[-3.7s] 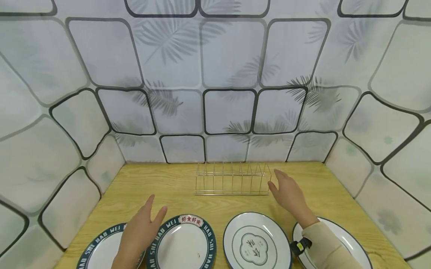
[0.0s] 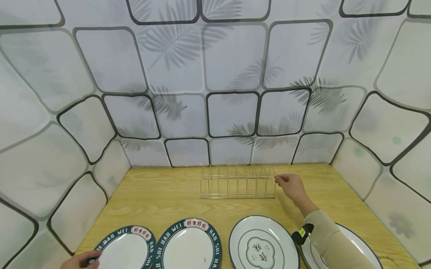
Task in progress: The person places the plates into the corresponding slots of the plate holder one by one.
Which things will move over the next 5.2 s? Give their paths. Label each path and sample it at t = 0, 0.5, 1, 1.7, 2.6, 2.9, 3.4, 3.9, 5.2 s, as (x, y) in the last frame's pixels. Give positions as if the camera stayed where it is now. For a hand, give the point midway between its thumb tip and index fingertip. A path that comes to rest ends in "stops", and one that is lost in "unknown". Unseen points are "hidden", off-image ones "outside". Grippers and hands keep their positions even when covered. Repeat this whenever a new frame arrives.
small white plate with teal lettered rim: hidden hidden hidden (130, 227) (160, 197) (167, 190) (178, 177) (187, 169) (200, 165)

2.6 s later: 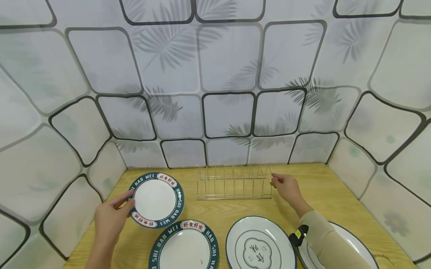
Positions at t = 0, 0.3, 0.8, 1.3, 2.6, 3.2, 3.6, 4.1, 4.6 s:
small white plate with teal lettered rim: (156, 200) (162, 192) (172, 180) (181, 172) (196, 167) (197, 165) (198, 165) (202, 173) (203, 172)
left hand: (133, 195) (142, 186) (154, 174) (166, 164) (188, 161) (191, 162) (193, 162) (200, 167) (201, 169)

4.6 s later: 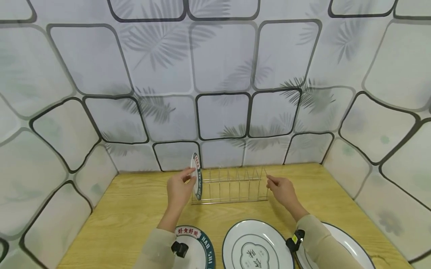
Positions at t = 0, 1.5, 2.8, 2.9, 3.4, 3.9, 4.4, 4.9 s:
larger white plate with teal lettered rim: (190, 255) (190, 255) (190, 255) (190, 255) (190, 255) (179, 263) (178, 262) (178, 259)
left hand: (195, 173) (174, 192) (159, 230) (159, 232) (159, 244) (159, 250) (158, 247) (156, 243)

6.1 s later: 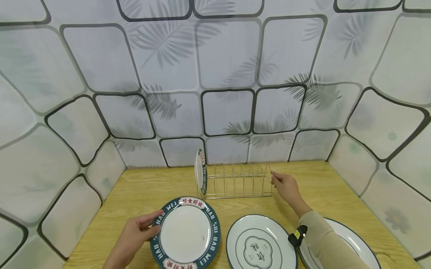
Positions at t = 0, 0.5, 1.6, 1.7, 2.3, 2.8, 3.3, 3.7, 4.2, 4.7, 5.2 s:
larger white plate with teal lettered rim: (185, 233) (187, 218) (191, 190) (191, 187) (193, 176) (194, 170) (196, 167) (199, 167) (201, 165) (203, 166) (206, 168)
left hand: (162, 219) (162, 206) (167, 182) (167, 180) (171, 169) (175, 163) (181, 159) (184, 158) (188, 156) (193, 156) (198, 158)

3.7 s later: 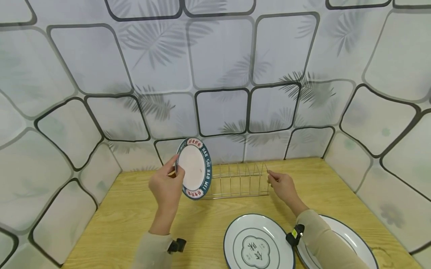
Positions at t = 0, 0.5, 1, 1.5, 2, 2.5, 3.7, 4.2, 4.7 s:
larger white plate with teal lettered rim: (193, 168) (196, 166) (198, 168) (201, 170) (204, 169) stops
left hand: (178, 160) (183, 158) (188, 158) (192, 159) (200, 159) (202, 161) (202, 166) (201, 168) (202, 174)

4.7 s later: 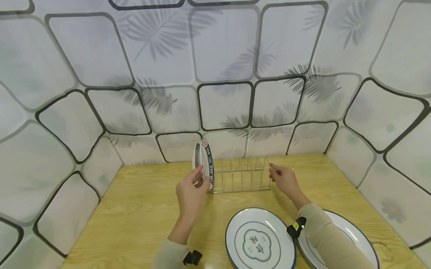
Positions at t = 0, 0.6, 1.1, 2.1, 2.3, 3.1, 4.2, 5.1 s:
white blue-edged plate with flower emblem: (257, 245) (257, 245) (257, 245) (257, 245) (257, 244) (256, 241) (243, 228) (229, 191)
left hand: (206, 171) (217, 186) (229, 202) (236, 227) (235, 229) (236, 224) (225, 209) (208, 180)

